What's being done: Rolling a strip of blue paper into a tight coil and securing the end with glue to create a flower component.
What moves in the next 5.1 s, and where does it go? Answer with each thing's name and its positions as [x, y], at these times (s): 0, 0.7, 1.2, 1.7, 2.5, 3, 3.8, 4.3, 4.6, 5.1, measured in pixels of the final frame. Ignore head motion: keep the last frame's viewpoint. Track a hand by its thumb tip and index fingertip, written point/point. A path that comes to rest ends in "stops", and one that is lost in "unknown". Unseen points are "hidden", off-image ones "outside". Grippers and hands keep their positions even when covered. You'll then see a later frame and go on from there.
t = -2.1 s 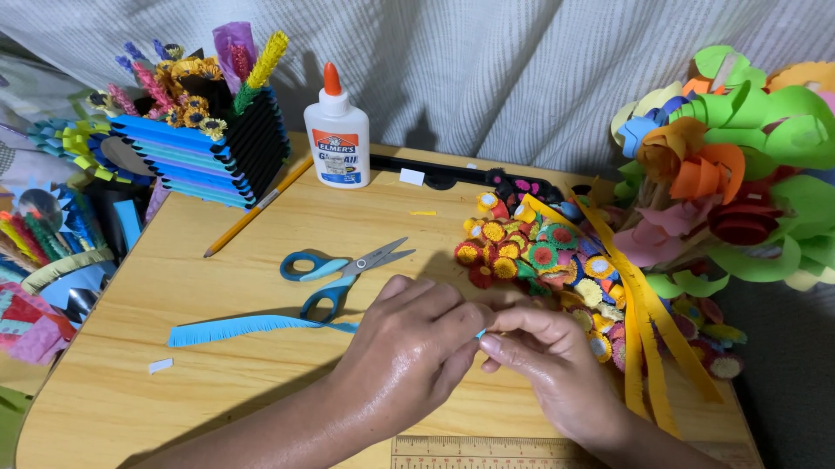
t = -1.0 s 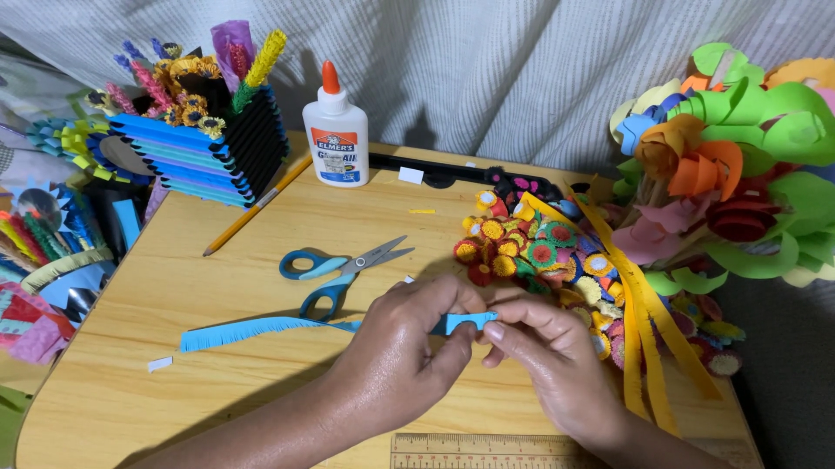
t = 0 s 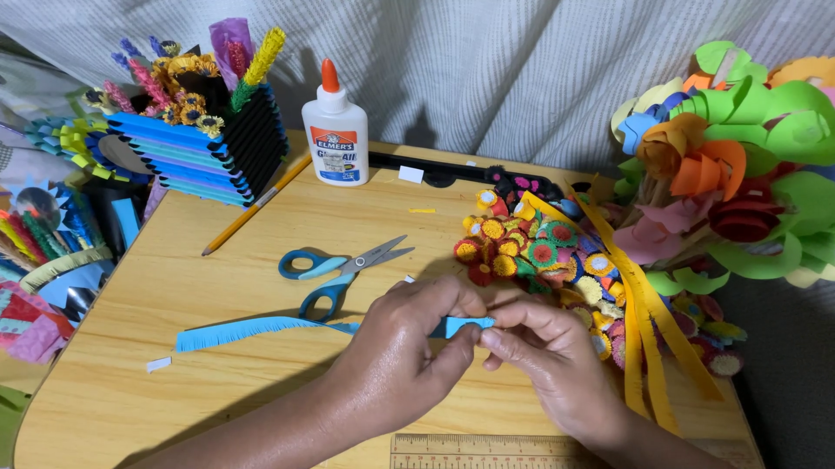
left hand: [473, 330]/[476, 322] [469, 338]/[472, 317] [469, 338]/[475, 316] [468, 338]/[473, 320] [473, 339]/[478, 328] [473, 344]/[485, 324] [473, 348]/[471, 342] [480, 330]/[470, 334] [474, 338]/[484, 324] [470, 343]/[478, 326]

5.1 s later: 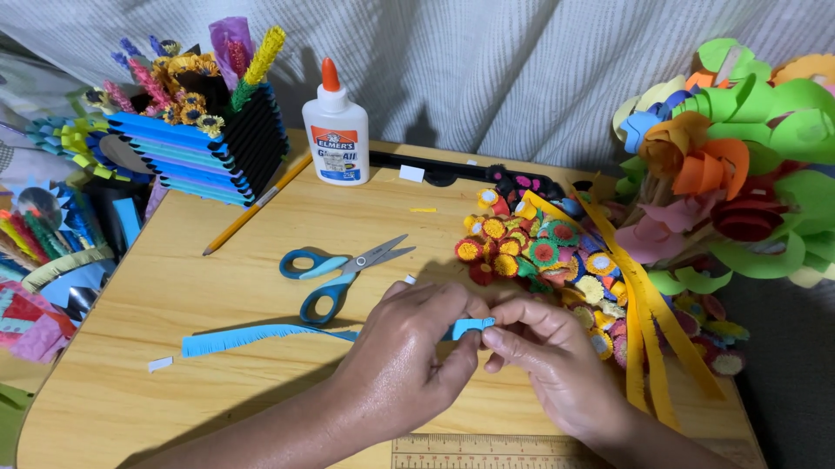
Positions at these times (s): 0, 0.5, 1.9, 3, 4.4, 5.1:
fringed blue paper strip: [298, 330] [293, 331] [296, 333] [304, 332] [316, 324] [309, 320]
left hand: [471, 342]/[478, 325] [470, 344]/[477, 324] [469, 340]/[477, 328] [463, 351]/[480, 323] [490, 355]/[489, 311] [484, 341]/[507, 316]
right hand: [489, 337]/[483, 329] [493, 333]/[486, 329] [487, 337]/[482, 326] [488, 342]/[489, 329] [483, 352]/[498, 345] [493, 347]/[480, 328]

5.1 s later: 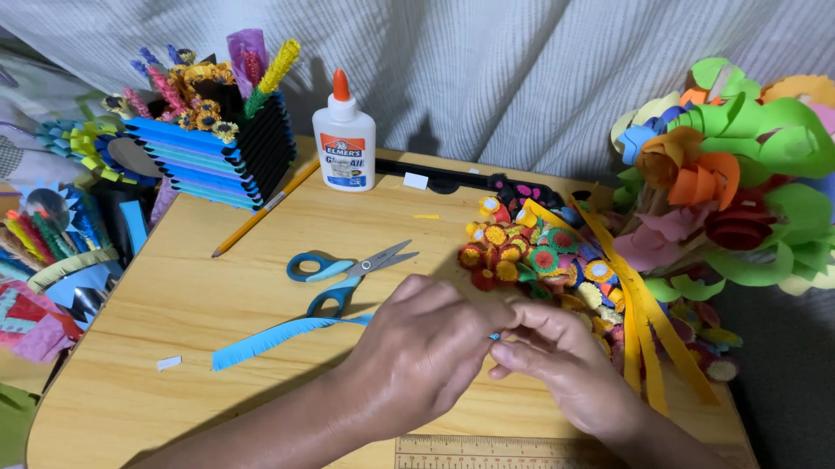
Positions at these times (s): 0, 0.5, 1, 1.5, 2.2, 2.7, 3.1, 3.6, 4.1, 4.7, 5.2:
fringed blue paper strip: [317, 322] [356, 312] [326, 329] [430, 317] [384, 290] [393, 290] [395, 292] [409, 288] [410, 281] [414, 289] [410, 292]
left hand: [488, 342]/[510, 319] [483, 361]/[519, 334] [484, 352]/[468, 354] [393, 318]/[382, 325] [504, 340]/[495, 335] [506, 354]/[501, 353] [501, 356]/[496, 353] [504, 367]/[511, 360] [505, 351]/[500, 348] stops
right hand: [494, 350]/[482, 333] [504, 353]/[499, 330] [491, 360]/[497, 336] [513, 335]/[527, 309] [497, 349]/[507, 327] [503, 366]/[513, 337] [500, 368]/[507, 339] [503, 379]/[506, 347] [517, 364]/[528, 355] [494, 359]/[506, 333] [501, 350]/[507, 334]

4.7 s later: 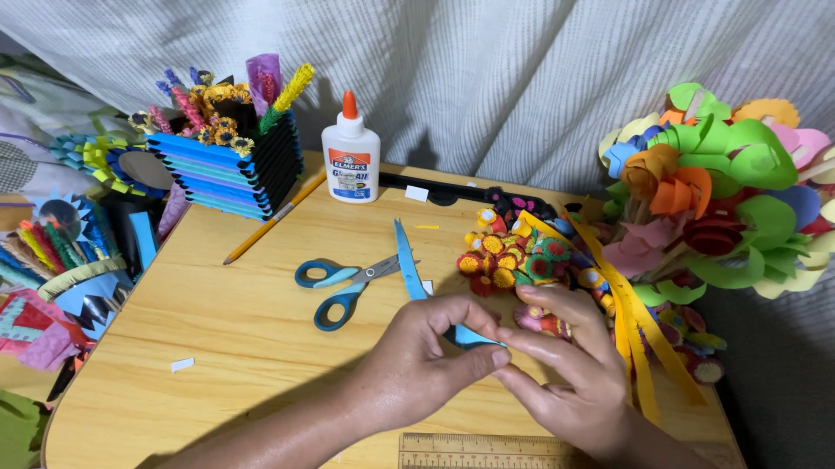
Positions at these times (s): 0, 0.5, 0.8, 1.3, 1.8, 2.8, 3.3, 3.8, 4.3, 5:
fringed blue paper strip: [417, 292] [414, 295] [412, 290] [421, 295] [413, 293] [419, 297] [417, 291] [415, 291] [397, 295] [398, 300]
left hand: [507, 355]/[499, 343] [508, 350]/[500, 344] [501, 342]/[491, 345] [507, 369]/[513, 363] [505, 356]/[500, 348] [506, 370]/[516, 363] [507, 357]/[498, 353] [504, 352]/[497, 342] [498, 347]/[488, 347] [505, 357]/[494, 352]
right hand: [492, 357]/[503, 331] [499, 349]/[504, 333] [496, 348]/[505, 326] [497, 377]/[508, 352] [491, 364]/[503, 335] [500, 380]/[509, 353] [491, 371]/[507, 335] [499, 353]/[503, 334] [497, 360]/[502, 338] [489, 374]/[505, 334]

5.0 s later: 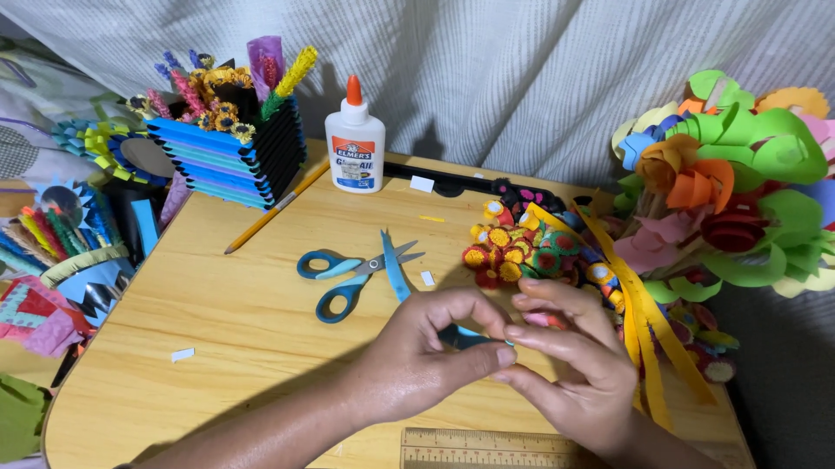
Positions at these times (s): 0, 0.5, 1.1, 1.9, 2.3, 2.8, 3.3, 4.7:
left hand: [513, 353]/[502, 347] [509, 345]/[500, 344] [506, 347]/[493, 349] [499, 341]/[501, 341] stops
right hand: [496, 369]/[513, 329] [507, 349]/[514, 328] [504, 363]/[509, 336] [553, 337]/[537, 326] [551, 333]/[552, 331] [550, 335]/[546, 331] [546, 338]/[544, 316] [551, 338]/[548, 334]

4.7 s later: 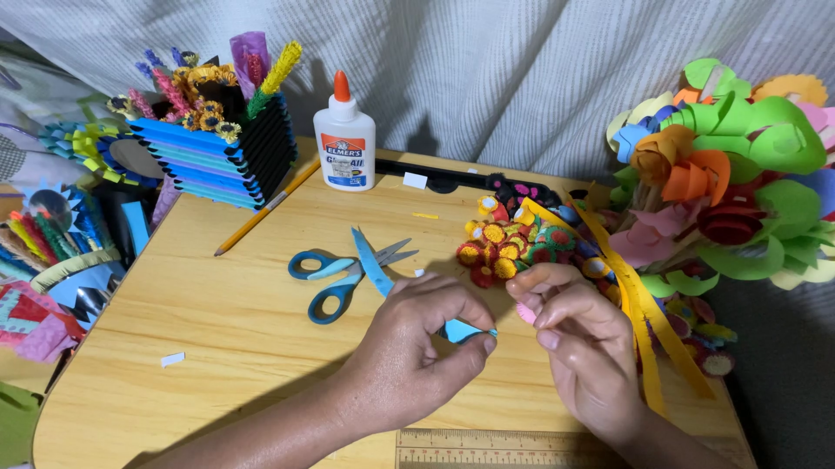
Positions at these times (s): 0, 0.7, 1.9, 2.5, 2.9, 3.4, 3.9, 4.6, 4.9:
fringed blue paper strip: [386, 288] [386, 288] [385, 291] [395, 297] [403, 292] [407, 291] [384, 295] [402, 298] [403, 292]
left hand: [492, 340]/[484, 339] [492, 339]/[484, 338] [504, 337]/[486, 338] [505, 353]/[505, 342] [505, 355]/[502, 346] [511, 348]/[501, 340] [499, 337]/[487, 338] [504, 361]/[512, 356] [506, 351]/[496, 343]
right hand: [544, 335]/[541, 331] [524, 340]/[528, 339] [503, 343]/[505, 320] [500, 365]/[508, 342] [479, 375]/[503, 329] [499, 346]/[506, 329] [499, 340]/[504, 320] [490, 374]/[511, 334] [489, 361]/[506, 329]

